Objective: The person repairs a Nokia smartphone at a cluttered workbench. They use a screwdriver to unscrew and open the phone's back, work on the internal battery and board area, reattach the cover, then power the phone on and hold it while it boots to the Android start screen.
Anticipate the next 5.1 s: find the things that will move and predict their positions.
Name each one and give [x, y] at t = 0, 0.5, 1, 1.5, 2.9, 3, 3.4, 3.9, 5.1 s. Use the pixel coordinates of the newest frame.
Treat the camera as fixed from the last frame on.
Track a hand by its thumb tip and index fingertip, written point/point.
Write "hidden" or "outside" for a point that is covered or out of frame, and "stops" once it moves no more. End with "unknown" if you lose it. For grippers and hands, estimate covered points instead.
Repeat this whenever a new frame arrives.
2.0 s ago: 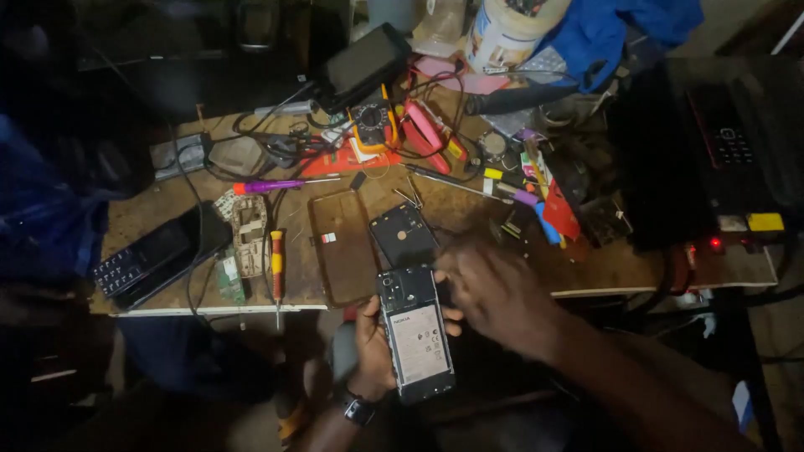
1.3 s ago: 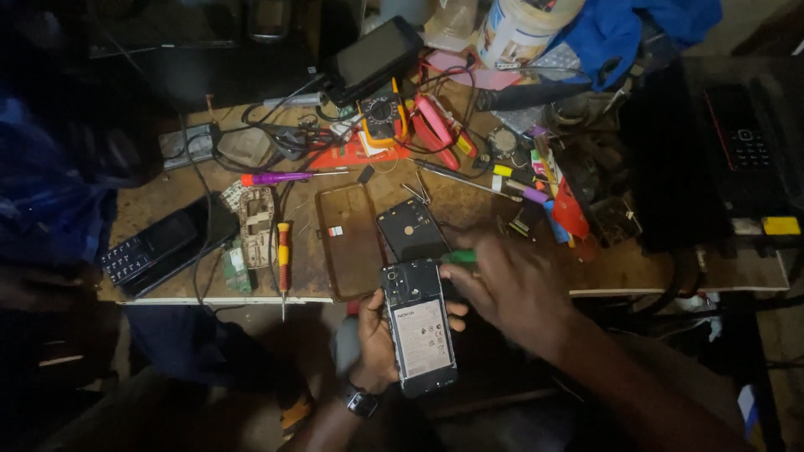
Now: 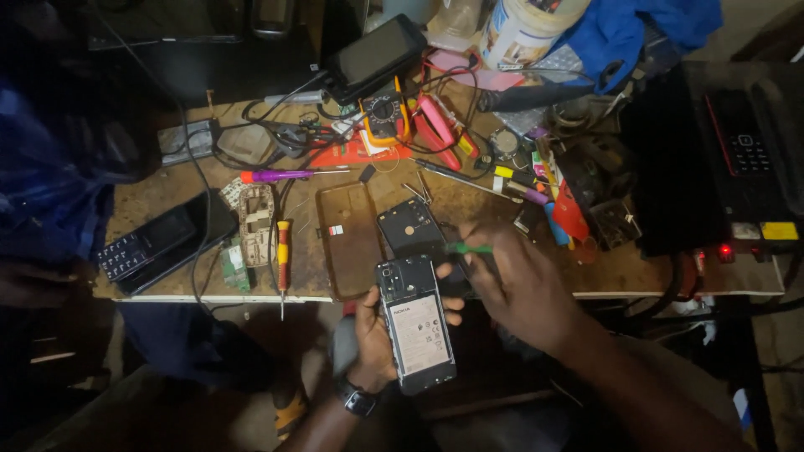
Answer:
green screwdriver: [465, 249] [459, 265] [463, 260] [451, 266] [463, 257] [459, 265] [461, 260] [462, 263] [449, 260]
left hand: [374, 289]/[447, 272] [377, 286]/[446, 272] [381, 288]/[449, 272] [384, 288]/[450, 276] [382, 290]/[454, 289] [381, 293]/[451, 276] [381, 291]/[448, 284] [383, 288]/[449, 287] [378, 283]/[444, 277]
right hand: [475, 261]/[471, 245] [470, 276]/[463, 265] [470, 272]/[469, 254] [476, 284]/[467, 276] [446, 273]/[475, 249] [467, 264]/[469, 268] [452, 279]/[475, 256] [456, 278]/[469, 258] [470, 276]/[461, 264]

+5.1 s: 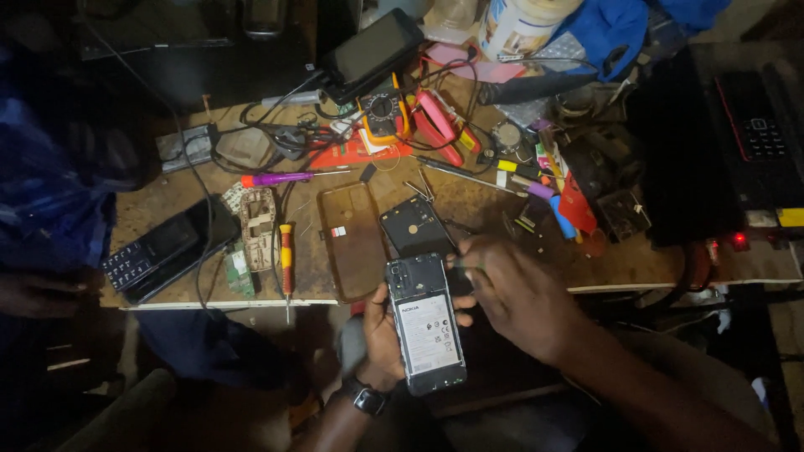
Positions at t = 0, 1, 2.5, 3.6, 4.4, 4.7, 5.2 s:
green screwdriver: [454, 260] [447, 267] [450, 266] [450, 264] [466, 264] [472, 274] [438, 276]
left hand: [383, 284]/[449, 276] [389, 288]/[457, 290] [395, 292]/[464, 296] [391, 289]/[462, 283] [382, 286]/[451, 276] [383, 286]/[454, 287] [395, 291]/[457, 295]
right hand: [475, 276]/[466, 263] [465, 282]/[456, 270] [483, 280]/[464, 273] [473, 277]/[465, 274] [484, 278]/[476, 263] [478, 286]/[476, 264] [460, 293]/[447, 274]

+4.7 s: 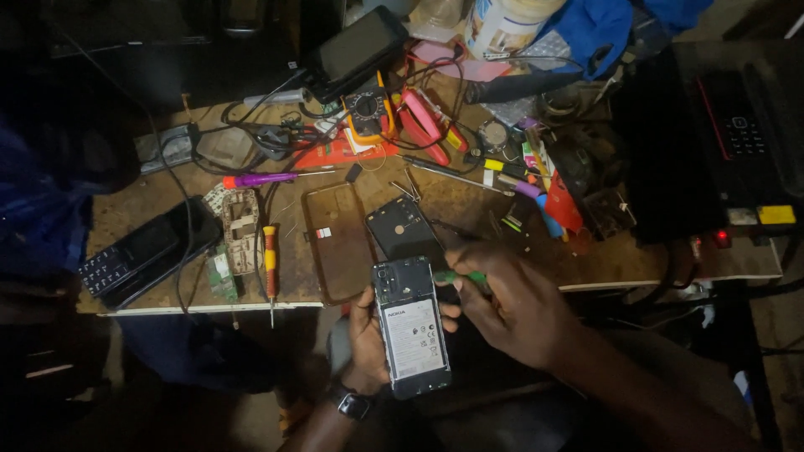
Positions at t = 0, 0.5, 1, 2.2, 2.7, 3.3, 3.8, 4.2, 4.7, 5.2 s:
Nokia smartphone with exposed battery: [412, 328] [420, 335] [421, 335] [421, 337] [420, 345] [423, 344] [430, 348] [426, 342] stops
green screwdriver: [456, 276] [421, 278] [419, 277] [420, 276] [415, 275] stops
left hand: [368, 288]/[441, 288] [380, 293]/[443, 297] [382, 294]/[447, 305] [384, 293]/[449, 304] [386, 304]/[407, 305] [399, 331]/[391, 307] [394, 304]/[417, 315] [388, 301]/[414, 307] [390, 300]/[415, 313] [386, 298]/[417, 306]
right hand: [462, 288]/[460, 266] [443, 296]/[430, 276] [443, 297]/[431, 279] [434, 285]/[444, 279] [436, 300]/[428, 297] [438, 305]/[413, 283] [425, 271]/[426, 284] [434, 294]/[425, 282] [434, 295]/[422, 286] [423, 292]/[425, 275]

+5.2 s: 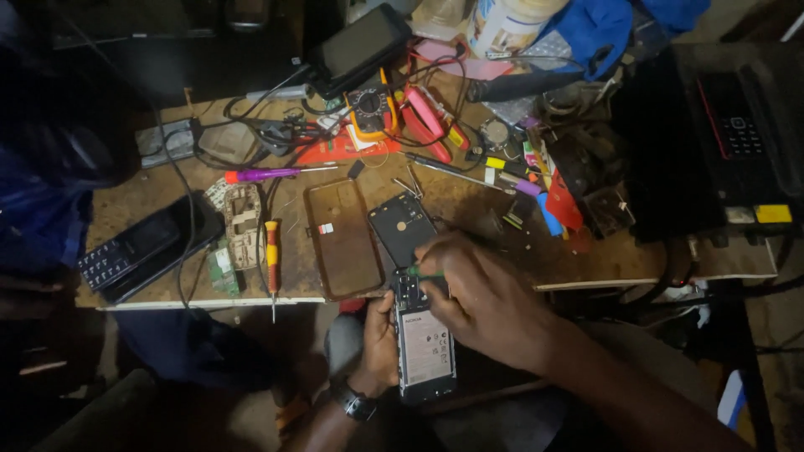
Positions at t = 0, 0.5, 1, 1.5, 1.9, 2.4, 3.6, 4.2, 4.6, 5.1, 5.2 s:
Nokia smartphone with exposed battery: [426, 335] [417, 326] [412, 317] [414, 324] [416, 325] [417, 328] stops
green screwdriver: [420, 274] [449, 245] [459, 246] [413, 281] [414, 281] hidden [404, 281] [406, 279] [419, 275] [418, 277] [415, 282]
left hand: [387, 294]/[419, 302] [373, 288]/[445, 278] [371, 280]/[432, 275] [379, 282]/[413, 247] [380, 285]/[415, 249] [383, 284]/[419, 255] [387, 292]/[425, 297] [384, 290]/[415, 293] [385, 290]/[416, 296] stops
right hand: [428, 286]/[430, 269] [461, 256]/[457, 251] [452, 254]/[464, 241] [428, 294]/[423, 281] [417, 296]/[429, 277] [432, 305]/[419, 298] [408, 293]/[414, 288] [426, 285]/[421, 274] [420, 287]/[425, 275] [412, 294]/[422, 276] [419, 292]/[417, 280]

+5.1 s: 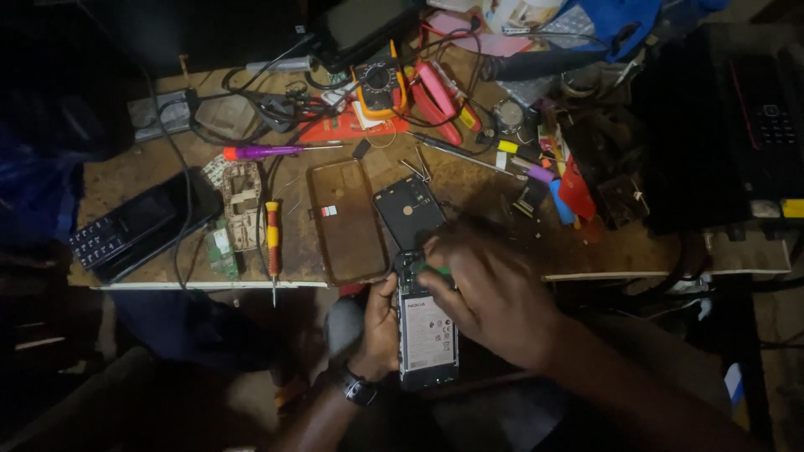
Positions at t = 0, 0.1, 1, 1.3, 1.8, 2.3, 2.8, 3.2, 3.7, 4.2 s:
Nokia smartphone with exposed battery: [428, 319] [427, 321] [418, 308] [417, 306] [420, 318] [420, 319] [422, 318] stops
green screwdriver: [430, 267] [426, 272] [460, 238] [484, 226] [523, 217] [517, 222] [463, 259] [455, 261] [438, 261] hidden
left hand: [391, 278]/[429, 285] [391, 279]/[426, 286] [374, 269]/[448, 269] [373, 267]/[442, 259] [381, 276]/[463, 264] [380, 279]/[465, 265] [384, 274]/[433, 238] [389, 275]/[429, 235] [394, 277]/[432, 239] [391, 270]/[433, 280]
right hand: [423, 285]/[434, 266] [431, 283]/[429, 270] [464, 249]/[464, 232] [480, 240]/[483, 221] [518, 216]/[528, 201] [509, 222]/[521, 205] [462, 277]/[467, 244] [455, 271]/[463, 255] [463, 266]/[457, 264] [433, 279]/[435, 265]

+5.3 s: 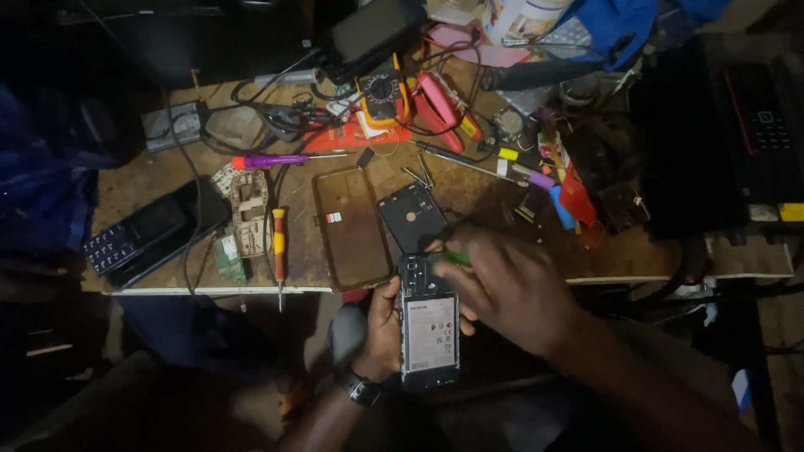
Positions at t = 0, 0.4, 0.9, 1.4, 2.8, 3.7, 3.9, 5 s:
Nokia smartphone with exposed battery: [430, 320] [429, 321] [429, 322] [425, 318] [414, 313] [410, 309] [415, 317] [417, 321]
green screwdriver: [450, 256] [451, 260] [435, 259] [462, 249] [500, 198] [480, 202] stops
black tweezers: [471, 222] [471, 222] [471, 222] [471, 222] [471, 222] [471, 222] [488, 239] [485, 318]
left hand: [394, 280]/[460, 293] [393, 278]/[459, 295] [392, 280]/[456, 296] [389, 277]/[436, 242] [371, 279]/[449, 259] [369, 277]/[435, 259] [375, 279]/[450, 265] [378, 279]/[447, 284]
right hand: [441, 271]/[460, 253] [472, 285]/[446, 261] [469, 283]/[446, 263] [473, 262]/[466, 240] [507, 209]/[508, 205] [509, 215]/[514, 215] [514, 221]/[511, 214] [468, 305]/[454, 291]

